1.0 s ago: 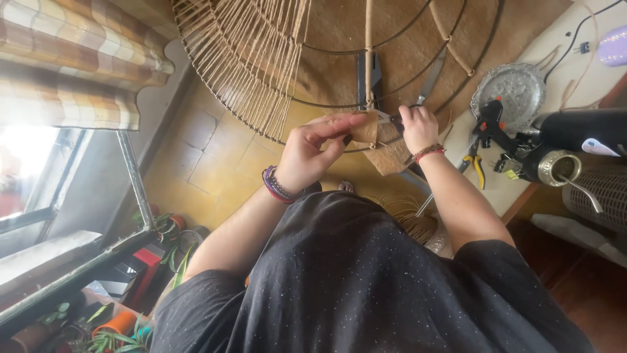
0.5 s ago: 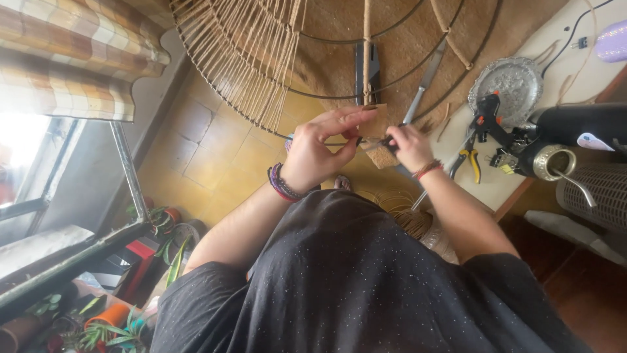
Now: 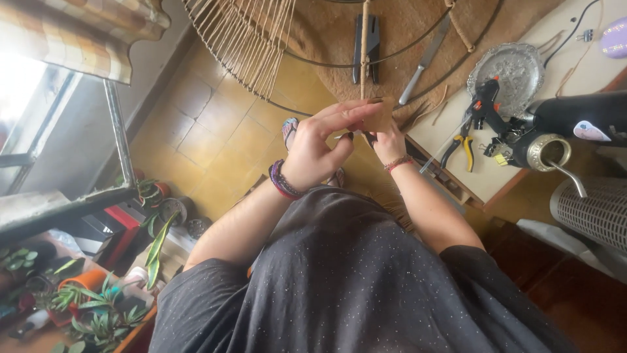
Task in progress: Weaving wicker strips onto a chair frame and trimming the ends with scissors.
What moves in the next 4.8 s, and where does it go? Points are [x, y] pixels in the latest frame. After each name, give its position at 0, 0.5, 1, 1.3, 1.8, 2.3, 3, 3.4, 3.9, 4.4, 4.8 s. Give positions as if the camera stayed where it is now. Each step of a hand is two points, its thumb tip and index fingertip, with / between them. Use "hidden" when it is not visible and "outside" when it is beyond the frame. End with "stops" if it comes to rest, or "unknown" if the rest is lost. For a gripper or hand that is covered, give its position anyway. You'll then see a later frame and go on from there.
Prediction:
black-handled scissors: [370, 138] [386, 164] [445, 167] [455, 181] [438, 188] [432, 183] [426, 177] [422, 175] [420, 182] [438, 174] [433, 171]
small tan leather-like piece: [379, 117] [381, 139] [409, 155] [412, 169] [412, 175] [404, 170] [398, 164] [396, 163] [393, 162] [397, 165] [401, 168]
left hand: [346, 139]/[378, 106] [377, 151]/[382, 119] [402, 170]/[411, 135] [391, 178]/[418, 159] [392, 183]/[420, 164] [385, 179]/[411, 156] [385, 175]/[407, 150] [382, 175]/[404, 147] [376, 170]/[396, 145] [378, 172]/[400, 156] [384, 176]/[403, 160]
right hand: [373, 132]/[375, 125] [378, 166]/[378, 152] [425, 192]/[425, 170] [457, 212]/[440, 186] [446, 220]/[430, 188] [435, 216]/[423, 186] [428, 203]/[423, 183] [426, 200]/[422, 182] [421, 208]/[421, 184] [444, 207]/[444, 190] [441, 202]/[434, 178]

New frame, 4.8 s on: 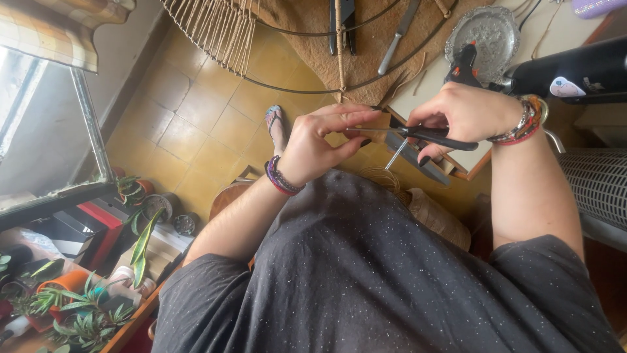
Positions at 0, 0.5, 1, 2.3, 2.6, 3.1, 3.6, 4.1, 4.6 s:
black-handled scissors: [411, 132] [412, 131] [411, 133] [409, 130] [410, 132] [421, 129] [412, 105] [407, 108] [451, 151]
small tan leather-like piece: [376, 126] [377, 125] [376, 125] [372, 125] [377, 122] [404, 103] [414, 56] [408, 63] [418, 89]
left hand: [360, 136]/[377, 115] [362, 135]/[377, 114] [360, 134]/[377, 112] [356, 133]/[374, 114] [365, 133]/[381, 104] [387, 112]/[410, 85] [396, 63]/[419, 50] [390, 65]/[415, 54] [403, 88]/[430, 84]
right hand: [421, 163]/[413, 141] [419, 163]/[413, 138] [418, 164]/[411, 142] [412, 157]/[414, 138] [415, 155]/[412, 141] [416, 150]/[414, 136] [403, 129]/[411, 115] [396, 130]/[407, 118] [440, 158]/[450, 167]

